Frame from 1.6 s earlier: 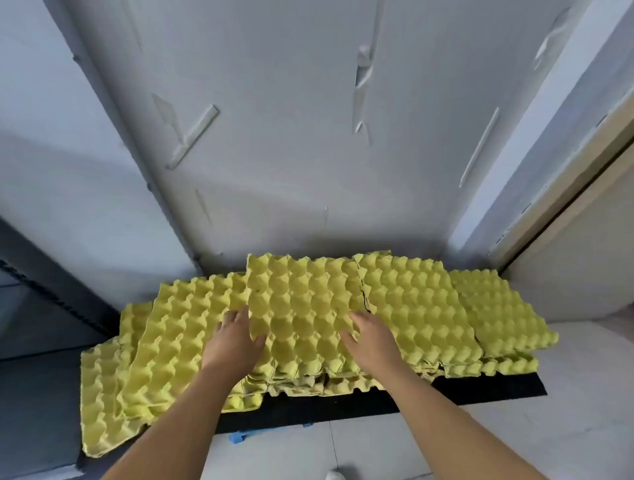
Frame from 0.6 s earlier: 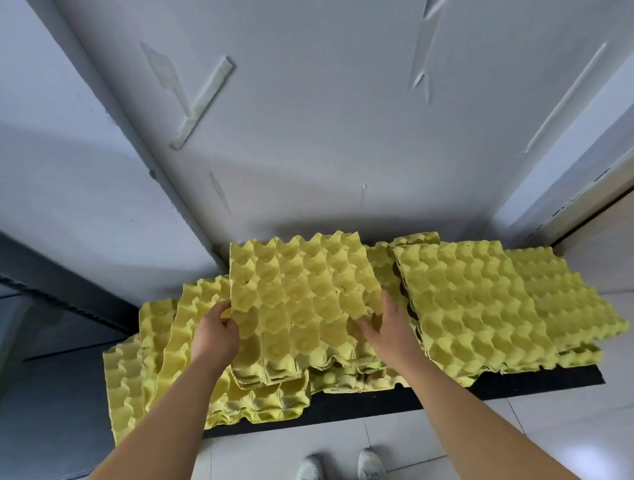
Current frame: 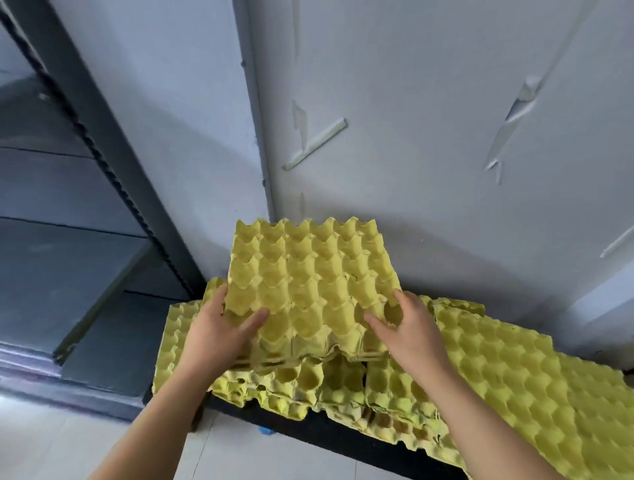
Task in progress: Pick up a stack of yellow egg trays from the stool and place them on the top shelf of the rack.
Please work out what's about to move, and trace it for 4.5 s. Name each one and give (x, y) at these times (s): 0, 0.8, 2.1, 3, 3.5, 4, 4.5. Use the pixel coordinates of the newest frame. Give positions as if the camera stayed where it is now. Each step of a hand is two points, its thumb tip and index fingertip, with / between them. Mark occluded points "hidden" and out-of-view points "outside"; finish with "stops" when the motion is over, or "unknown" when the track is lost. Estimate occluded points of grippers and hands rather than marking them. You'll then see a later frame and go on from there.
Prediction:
stack of yellow egg trays: (312, 287) outside outside outside outside stops
left hand: (270, 308)/(242, 283) outside outside outside outside outside (115, 343)/(144, 317)
right hand: (365, 311)/(393, 282) outside outside outside outside outside (142, 378)/(186, 360)

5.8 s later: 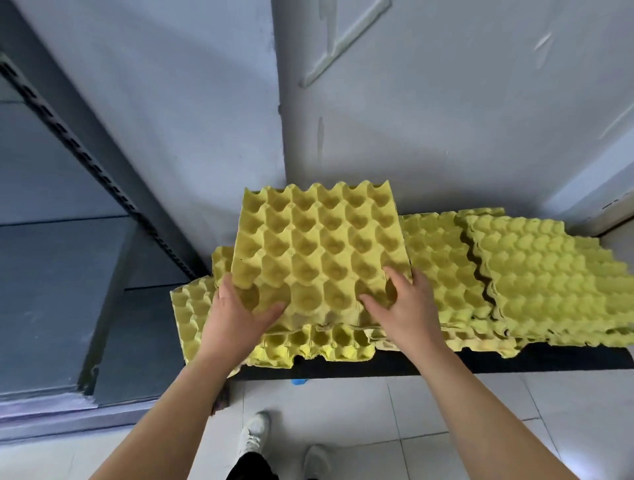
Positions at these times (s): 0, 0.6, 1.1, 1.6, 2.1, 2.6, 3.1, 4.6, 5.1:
stack of yellow egg trays: (317, 255) (121, 49) hidden hidden hidden hidden hidden hidden hidden
left hand: (287, 303)/(246, 275) outside unknown
right hand: (360, 292)/(385, 262) (303, 183)/(402, 59) unknown

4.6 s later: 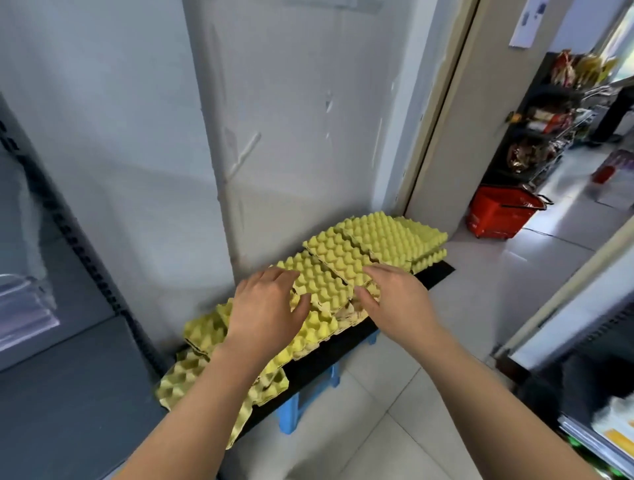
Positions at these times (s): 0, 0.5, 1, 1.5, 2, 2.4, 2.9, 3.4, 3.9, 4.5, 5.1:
stack of yellow egg trays: (381, 240) (381, 240) (381, 240) (394, 218) (388, 230) (400, 218) (388, 171) (306, 178) outside hidden hidden
left hand: (305, 299)/(295, 284) (364, 227)/(356, 220) (393, 232)/(381, 227) (392, 246)/(371, 238) (397, 251)/(366, 245) (404, 238)/(371, 232) (412, 190)/(369, 181) (399, 199)/(321, 182) (201, 263)/outside unknown
right hand: (358, 286)/(366, 278) (402, 228)/(406, 222) (421, 223)/(421, 218) (409, 232)/(408, 226) (406, 245)/(403, 236) (413, 228)/(409, 223) (403, 178)/(392, 170) (363, 164)/(340, 144) (174, 157)/(150, 120) unknown

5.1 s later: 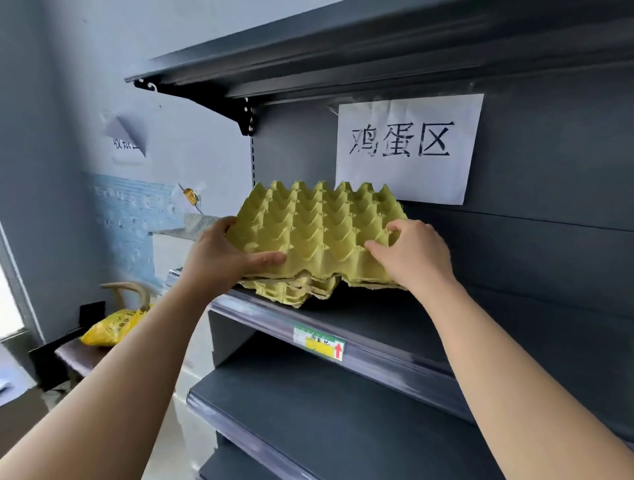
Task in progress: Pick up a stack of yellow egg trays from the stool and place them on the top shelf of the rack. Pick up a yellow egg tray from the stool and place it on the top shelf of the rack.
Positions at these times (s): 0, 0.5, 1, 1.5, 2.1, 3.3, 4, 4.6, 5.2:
stack of yellow egg trays: (319, 234) (295, 229) (295, 231) (299, 236) (301, 256) stops
left hand: (284, 256)/(247, 220) (255, 235)/(231, 212) (247, 237)/(234, 211) (253, 242)/(238, 209) (439, 390)/(436, 357) outside outside outside outside
right hand: (365, 239)/(388, 224) (325, 232)/(351, 221) (315, 235)/(345, 226) (317, 246)/(348, 233) (530, 436)/(564, 416) unknown

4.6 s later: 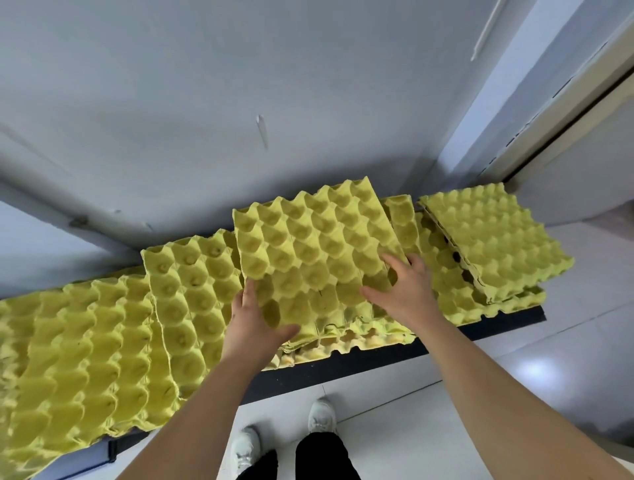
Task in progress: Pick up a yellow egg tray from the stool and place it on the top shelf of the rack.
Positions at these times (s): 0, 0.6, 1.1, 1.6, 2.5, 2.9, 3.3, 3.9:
yellow egg tray: (317, 259) (194, 216) hidden hidden hidden hidden hidden hidden
left hand: (300, 324)/(248, 273) (109, 352)/outside unknown
right hand: (358, 286)/(382, 250) (262, 279)/(332, 210) unknown

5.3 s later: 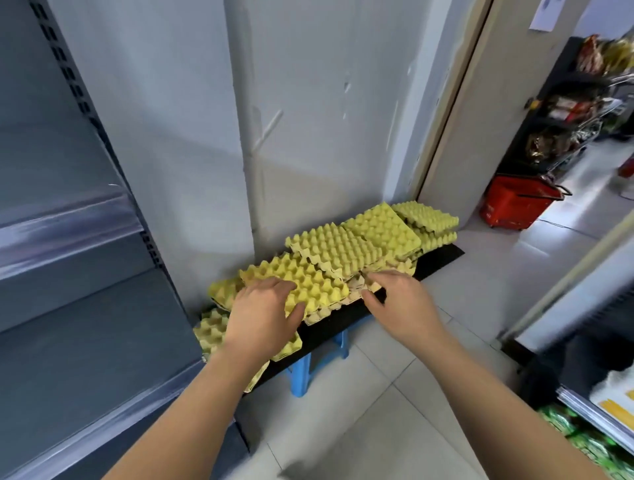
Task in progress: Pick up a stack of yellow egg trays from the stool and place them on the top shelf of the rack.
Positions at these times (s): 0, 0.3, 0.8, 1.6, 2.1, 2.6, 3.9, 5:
stack of yellow egg trays: (334, 249) (334, 249) (334, 249) (334, 250) (335, 245) (332, 207) outside hidden
left hand: (301, 307)/(292, 293) (330, 257)/(323, 246) (348, 240)/(336, 231) (353, 268)/(323, 262) (348, 258)/(319, 251) (350, 226)/(318, 217) unknown
right hand: (363, 290)/(366, 283) (379, 249)/(378, 244) (385, 227)/(385, 220) (364, 252)/(363, 241) (361, 246)/(361, 242) (364, 205)/(358, 196) (16, 25)/outside unknown

